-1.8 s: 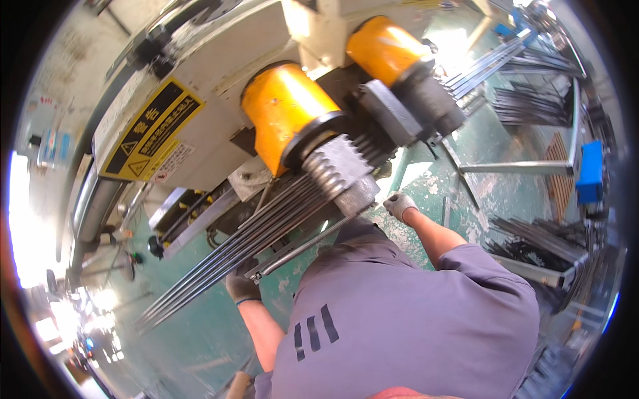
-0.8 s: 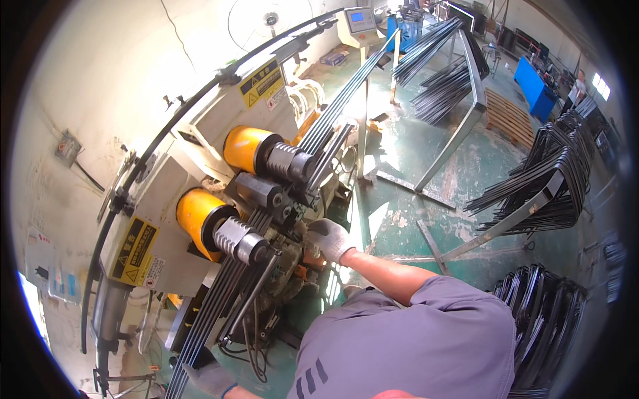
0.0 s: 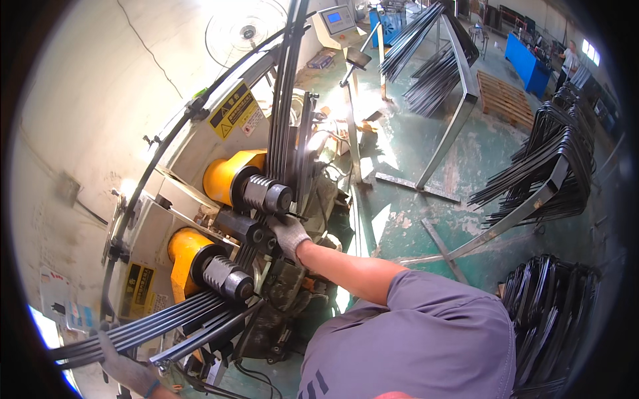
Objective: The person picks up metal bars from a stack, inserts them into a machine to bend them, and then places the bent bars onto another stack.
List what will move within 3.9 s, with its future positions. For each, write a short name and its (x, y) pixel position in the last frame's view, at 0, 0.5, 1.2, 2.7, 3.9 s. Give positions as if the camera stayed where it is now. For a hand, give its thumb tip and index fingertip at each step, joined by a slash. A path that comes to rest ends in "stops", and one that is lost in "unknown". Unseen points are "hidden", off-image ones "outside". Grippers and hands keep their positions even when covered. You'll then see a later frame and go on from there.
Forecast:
bundle of dark metal bars: (249, 251) (252, 249) (265, 255) (258, 256) (262, 264)
left hand: (100, 334)/(102, 324) (113, 231)/(109, 220) (118, 219)/(123, 217) (116, 234)/(109, 226) (116, 249)/(114, 242)
right hand: (267, 220)/(267, 217) (253, 213)/(259, 200) (261, 210)/(260, 205) (273, 222)/(268, 218) (278, 219)/(273, 219)

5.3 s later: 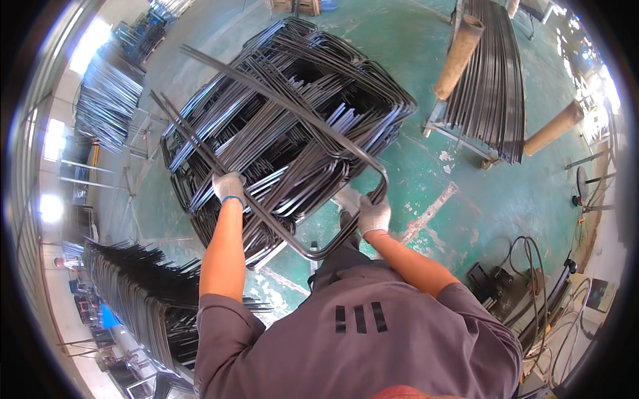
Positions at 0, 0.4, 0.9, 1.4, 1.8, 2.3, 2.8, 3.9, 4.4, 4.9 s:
bundle of dark metal bars: (345, 233) (292, 197) (318, 162) (454, 73) (454, 73) (454, 73) (454, 73) hidden hidden hidden
bundle of dark metal bars: hidden hidden hidden hidden hidden (502, 89) (514, 89) (525, 294) (523, 365) outside
left hand: (237, 172)/(228, 167) (226, 172)/(227, 169) (253, 155)/(251, 154) (415, 114)/(417, 111) (472, 96)/(473, 95) (488, 105)/(489, 105) (496, 118)/(496, 122) (573, 242)/(577, 241) (593, 282)/(594, 287) (575, 316)/(570, 321)
right hand: (364, 197)/(368, 197) (312, 186)/(322, 187) (426, 165)/(437, 168) (492, 133)/(510, 144) (490, 138)/(493, 143) (499, 131)/(502, 143) (510, 138)/(507, 154) (444, 367)/(446, 364) outside outside

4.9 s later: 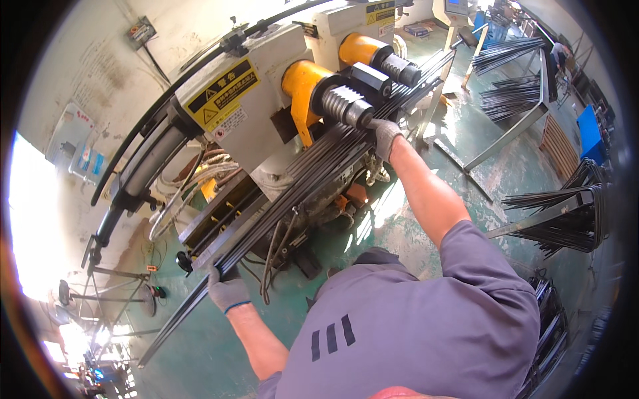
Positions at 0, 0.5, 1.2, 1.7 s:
left hand: (208, 265)/(213, 256) (210, 244)/(216, 233) (210, 240)/(214, 228) (229, 226)/(235, 214)
right hand: (362, 121)/(363, 126) (363, 119)/(359, 124) (360, 128)/(356, 129) (386, 137)/(384, 146)

